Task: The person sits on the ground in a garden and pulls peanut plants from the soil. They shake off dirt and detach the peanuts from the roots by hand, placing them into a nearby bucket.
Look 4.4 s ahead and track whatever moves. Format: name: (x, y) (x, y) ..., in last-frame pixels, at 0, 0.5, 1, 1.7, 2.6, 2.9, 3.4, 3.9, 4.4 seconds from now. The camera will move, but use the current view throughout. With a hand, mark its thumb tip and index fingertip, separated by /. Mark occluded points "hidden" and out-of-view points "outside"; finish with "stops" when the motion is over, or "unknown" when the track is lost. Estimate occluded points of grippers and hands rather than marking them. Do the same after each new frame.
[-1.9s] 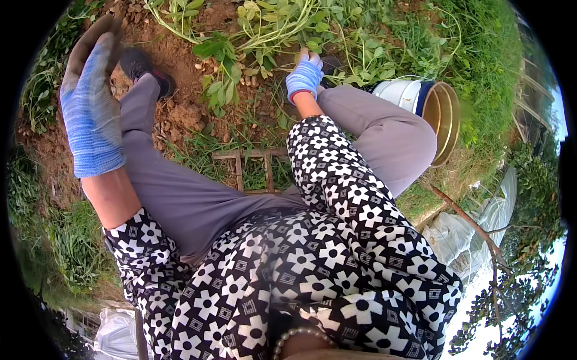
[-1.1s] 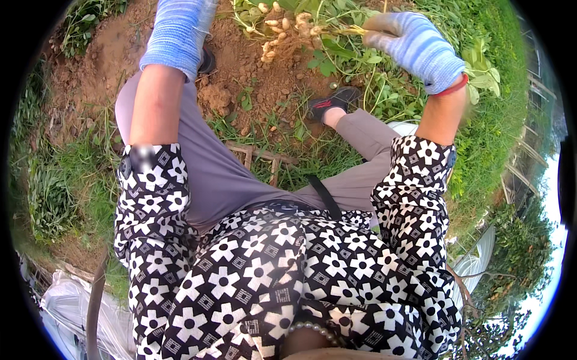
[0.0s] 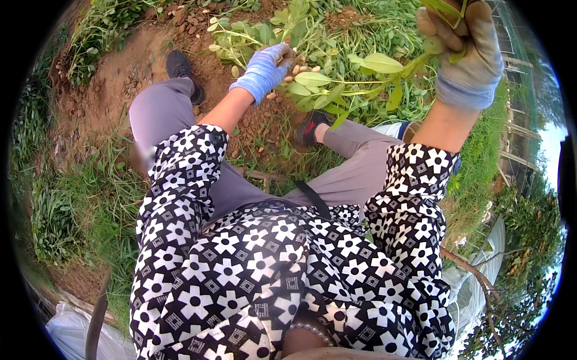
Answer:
small peanut plant with sparse leaves: (338, 79) (280, 81) (290, 90) (286, 95) (289, 106) (289, 107) (283, 99) (265, 113) (261, 107)
left hand: (290, 60)/(288, 56) (280, 65)/(282, 62) (286, 82)/(285, 75) (306, 82)/(306, 71) (295, 110)/(296, 114) (294, 107)/(294, 111) (302, 92)/(302, 81) (303, 70)/(298, 71) (260, 43)/(264, 50)
right hand: (485, 15)/outside (273, 102)/(278, 93) (299, 83)/(317, 60) (312, 79)/(300, 77) (333, 106)/(314, 103) (330, 92)/(313, 68) (300, 93)/(301, 88) (302, 86)/(298, 104) (292, 80)/(287, 82)

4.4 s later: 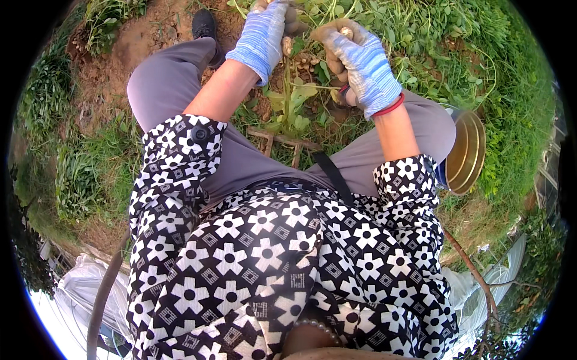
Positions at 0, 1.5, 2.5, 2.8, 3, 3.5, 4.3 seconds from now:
small peanut plant with sparse leaves: (288, 67) (289, 55) (313, 62) (308, 62) (300, 62) (292, 13) (59, 81)
left hand: outside/(291, 4) (287, 3)/(287, 3) (342, 45)/(330, 46) (336, 37)/(330, 46) (322, 31)/(320, 39) outside (48, 229)/(47, 227)
right hand: (322, 36)/(318, 39) (300, 55)/(308, 29) (348, 26)/(338, 14) (353, 26)/(338, 14) (384, 32)/(355, 12) (480, 150)/(482, 149) outside

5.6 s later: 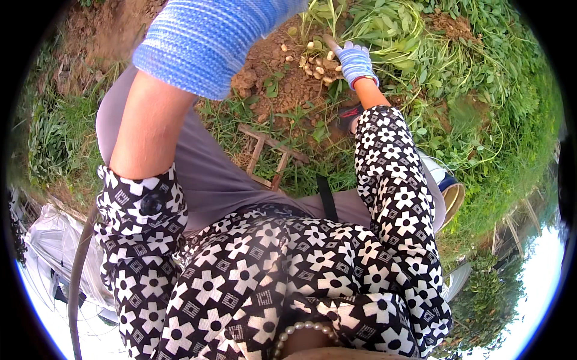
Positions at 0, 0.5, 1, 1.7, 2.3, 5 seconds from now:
large leafy peanut plant with many pods: (347, 45) (400, 49) (379, 58) (433, 75) (456, 148) hidden
left hand: outside outside outside outside (383, 98)/(388, 54) unknown
right hand: (344, 62)/(328, 38) (369, 47)/(378, 49) (347, 63)/(348, 51) (446, 55)/(471, 49) (461, 136)/(472, 126) (433, 117)/(437, 101)

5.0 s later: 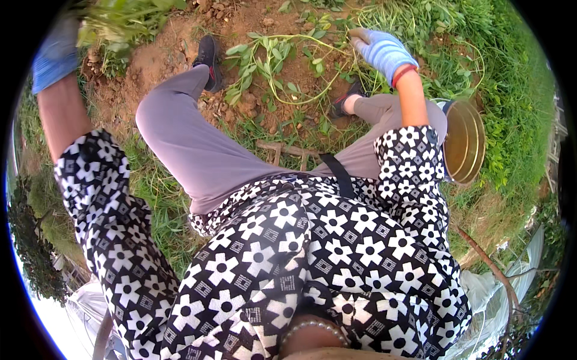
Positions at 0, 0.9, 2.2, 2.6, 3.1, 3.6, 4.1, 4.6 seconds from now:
large leafy peanut plant with many pods: (113, 22) (281, 62) (278, 60) (283, 61) (278, 60) (278, 59) (281, 60) (272, 50)
right hand: (355, 40)/(356, 32) (287, 40)/(302, 30) (298, 28)/(300, 27) (284, 41)/(296, 32) (279, 52)/(280, 36) (289, 28)/(294, 42) (285, 45)/(292, 49) (275, 112)/(276, 115)

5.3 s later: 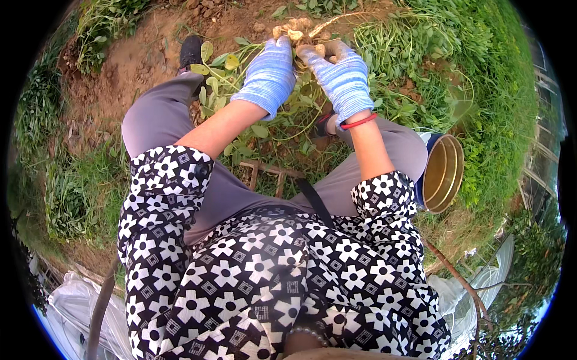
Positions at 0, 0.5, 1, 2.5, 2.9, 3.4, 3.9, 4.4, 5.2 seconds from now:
large leafy peanut plant with many pods: (275, 76) (262, 72) (276, 79) (265, 75) (300, 49) (362, 48) (255, 107) (363, 73) (345, 67)
left hand: (287, 63)/(280, 41) (269, 53)/(264, 32) (287, 63)/(279, 42) (288, 59)/(279, 38) (326, 47)/(323, 42) (377, 67)/(361, 49) (340, 29)/(334, 10) (172, 82)/(158, 73) (200, 64)/(176, 55)
right hand: (302, 51)/(318, 56) (338, 74)/(319, 79) (287, 68)/(308, 59) (287, 68)/(292, 67) (329, 53)/(326, 57) (380, 75)/(377, 81) (359, 81)/(358, 87) (359, 86)/(366, 95) (346, 82)/(338, 84)

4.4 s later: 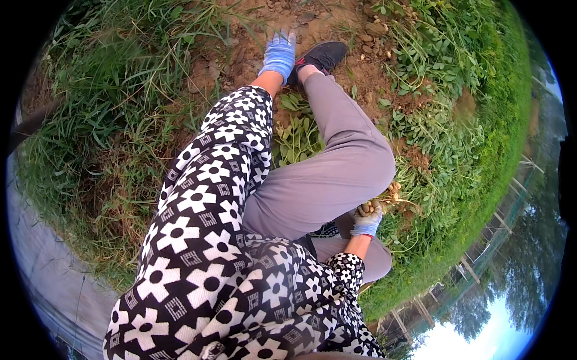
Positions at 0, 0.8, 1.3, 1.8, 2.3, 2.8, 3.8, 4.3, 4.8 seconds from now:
large leafy peanut plant with many pods: (386, 196) (382, 184) (380, 174) (384, 182) (376, 181) (376, 175) (376, 175) (394, 183) (379, 167)
left hand: (287, 48)/(292, 29) (325, 75)/(328, 50) (394, 54)/(397, 42) (393, 194)/(393, 161) (393, 180)/(394, 172) (394, 177)/(384, 173) (411, 154)/(399, 159) (420, 153)/(407, 175) (409, 142)/(400, 157)
right hand: (375, 199)/(375, 208) (375, 192)/(369, 188) (378, 187)/(377, 193) (383, 188)/(383, 187) (399, 233)/(398, 223) (407, 180)/(415, 173) (444, 220)/(439, 207) (404, 203)/(406, 193) (390, 175)/(396, 173)

